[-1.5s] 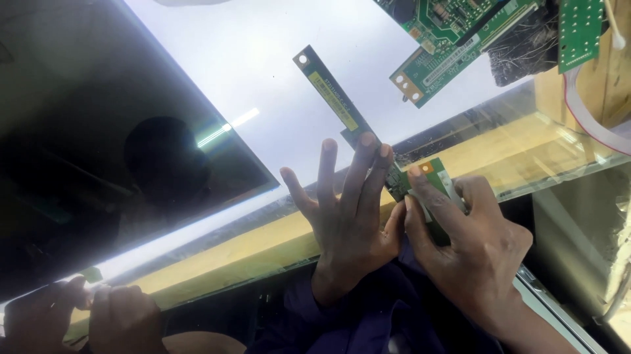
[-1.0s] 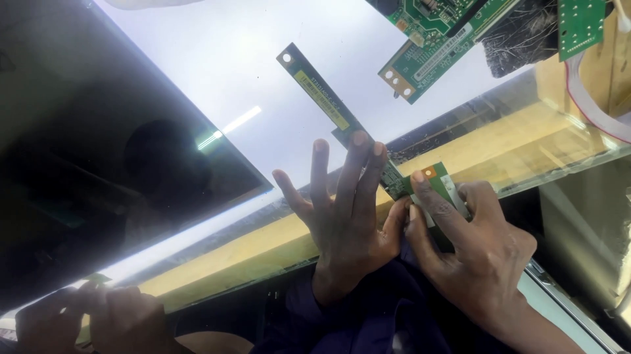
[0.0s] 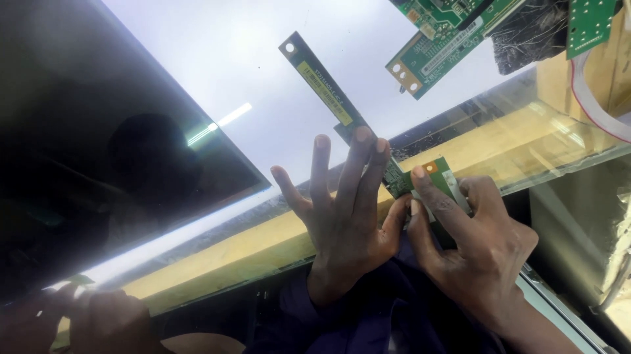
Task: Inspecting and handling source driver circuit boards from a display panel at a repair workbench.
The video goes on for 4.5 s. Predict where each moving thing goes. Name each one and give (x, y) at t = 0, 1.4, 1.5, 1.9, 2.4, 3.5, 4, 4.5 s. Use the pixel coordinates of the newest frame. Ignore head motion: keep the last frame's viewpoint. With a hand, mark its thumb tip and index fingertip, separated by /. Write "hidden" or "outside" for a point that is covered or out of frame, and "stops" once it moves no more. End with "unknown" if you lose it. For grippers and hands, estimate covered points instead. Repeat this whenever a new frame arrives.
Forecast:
small green circuit board with copper corner: (436, 193) (444, 204) (444, 205) (441, 203) (441, 201) (435, 197) (432, 192) (443, 193)
right hand: (423, 196)/(417, 170) (433, 202)/(427, 181) (433, 203)/(425, 181) (432, 203)/(424, 181) (427, 201)/(423, 177) (422, 196)/(416, 175) (419, 193)/(412, 169) (432, 202)/(434, 219)

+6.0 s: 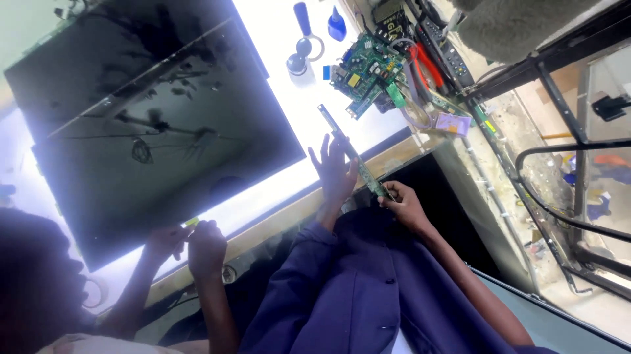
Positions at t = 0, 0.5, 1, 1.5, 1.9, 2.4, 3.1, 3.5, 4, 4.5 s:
long narrow green circuit board with yellow label: (352, 153) (365, 169) (403, 209) (404, 202) (393, 182) (392, 188) (386, 190) (382, 190) (377, 194) (376, 198)
small green circuit board with copper corner: (391, 194) (422, 237) (445, 211) (460, 213) (478, 249) (486, 245) (483, 242) (481, 235) (475, 235) (474, 236)
left hand: (357, 155)/(348, 136) (361, 166)/(366, 191) (403, 226)/(394, 256) (411, 230)/(397, 260) (404, 210)/(387, 251) (415, 231)/(391, 255) (414, 224)/(379, 259) (406, 223)/(376, 257) (403, 226)/(370, 261) (403, 228)/(370, 265)
right hand: (378, 200)/(380, 192) (400, 247)/(397, 231) (425, 212)/(416, 192) (428, 211)/(427, 190) (441, 256)/(447, 234) (445, 257)/(452, 233) (443, 263)/(448, 236) (446, 259)/(445, 234) (441, 259)/(441, 235) (440, 260)/(439, 235)

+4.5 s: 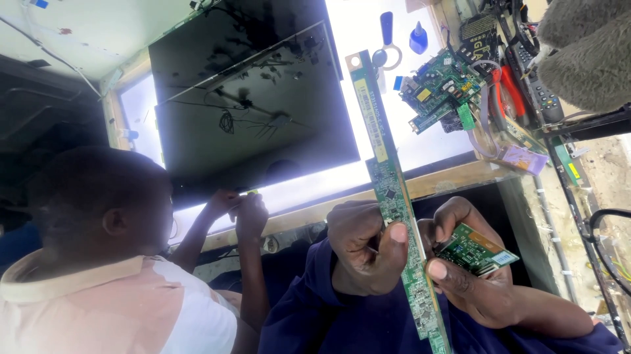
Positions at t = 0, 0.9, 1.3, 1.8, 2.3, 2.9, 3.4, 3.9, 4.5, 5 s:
long narrow green circuit board with yellow label: (393, 195) (395, 201) (391, 195) (397, 156) (390, 150) (394, 150) stops
small green circuit board with copper corner: (474, 251) (477, 257) (474, 252) (429, 165) (410, 165) (414, 173) stops
left hand: (404, 223)/(374, 249) (404, 234)/(373, 255) (398, 225)/(372, 250) (391, 157)/(390, 174) (400, 163)/(392, 142) (403, 175)/(395, 145) (404, 175)/(395, 145) (405, 174)/(396, 146) (407, 178)/(397, 148) (407, 179)/(399, 148)
right hand: (435, 262)/(444, 243) (434, 268)/(446, 247) (433, 264)/(444, 243) (414, 172)/(418, 158) (400, 164)/(407, 155) (407, 176)/(406, 167) stops

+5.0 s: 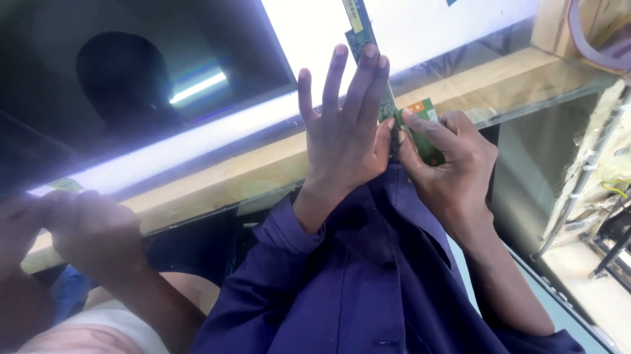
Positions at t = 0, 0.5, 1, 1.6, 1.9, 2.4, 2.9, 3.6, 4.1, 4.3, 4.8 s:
small green circuit board with copper corner: (422, 129) (420, 124) (421, 125) (423, 132) (422, 132) (419, 123) (418, 121) (416, 107) (413, 104) (415, 106) (418, 108)
right hand: (409, 130)/(407, 115) (406, 125)/(404, 108) (409, 127)/(404, 111) (413, 132)/(406, 115) (412, 132)/(407, 117) (406, 123)/(405, 104) (405, 121)/(403, 103) (401, 108)/(399, 87) (398, 106)/(397, 82) (400, 106)/(399, 87) (401, 109)/(403, 88)

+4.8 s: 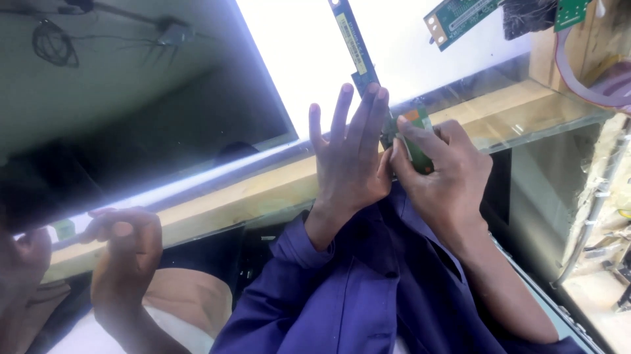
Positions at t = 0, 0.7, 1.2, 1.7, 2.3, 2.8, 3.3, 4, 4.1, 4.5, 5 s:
long narrow green circuit board with yellow label: (375, 98) (378, 105) (388, 114) (381, 106) (378, 105) (378, 102) (378, 99) stops
small green circuit board with copper corner: (417, 139) (428, 119) (454, 176) (433, 163) (427, 158) (421, 143) (418, 137) (416, 134) (415, 133) (415, 130) (414, 123)
left hand: (396, 140)/(381, 93) (404, 149)/(388, 95) (408, 155)/(392, 99) (402, 153)/(392, 99) (401, 151)/(391, 100) (401, 147)/(386, 93) (402, 148)/(386, 94) (393, 137)/(383, 97) stops
right hand: (402, 139)/(403, 121) (415, 126)/(413, 105) (474, 183)/(450, 154) (421, 170)/(418, 151) (412, 167)/(406, 143) (407, 156)/(402, 126) (405, 153)/(401, 123) (401, 142)/(401, 115) (401, 140)/(399, 113) (399, 139)/(398, 113) (399, 134)/(395, 102)

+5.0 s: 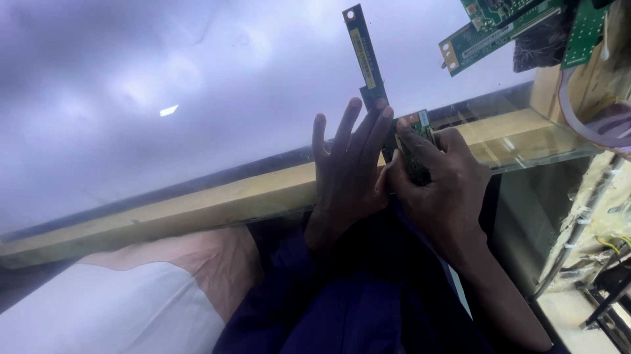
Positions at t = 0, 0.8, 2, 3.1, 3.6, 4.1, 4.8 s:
left hand: (393, 154)/(387, 112) (399, 156)/(388, 110) (391, 153)/(386, 110) (392, 158)/(384, 111) (398, 157)/(378, 112) (390, 155)/(371, 118) (399, 165)/(378, 117)
right hand: (399, 152)/(400, 121) (400, 159)/(403, 130) (397, 153)/(398, 124) (395, 144)/(392, 113) (399, 158)/(402, 130) (397, 143)/(394, 114) (401, 165)/(406, 138)

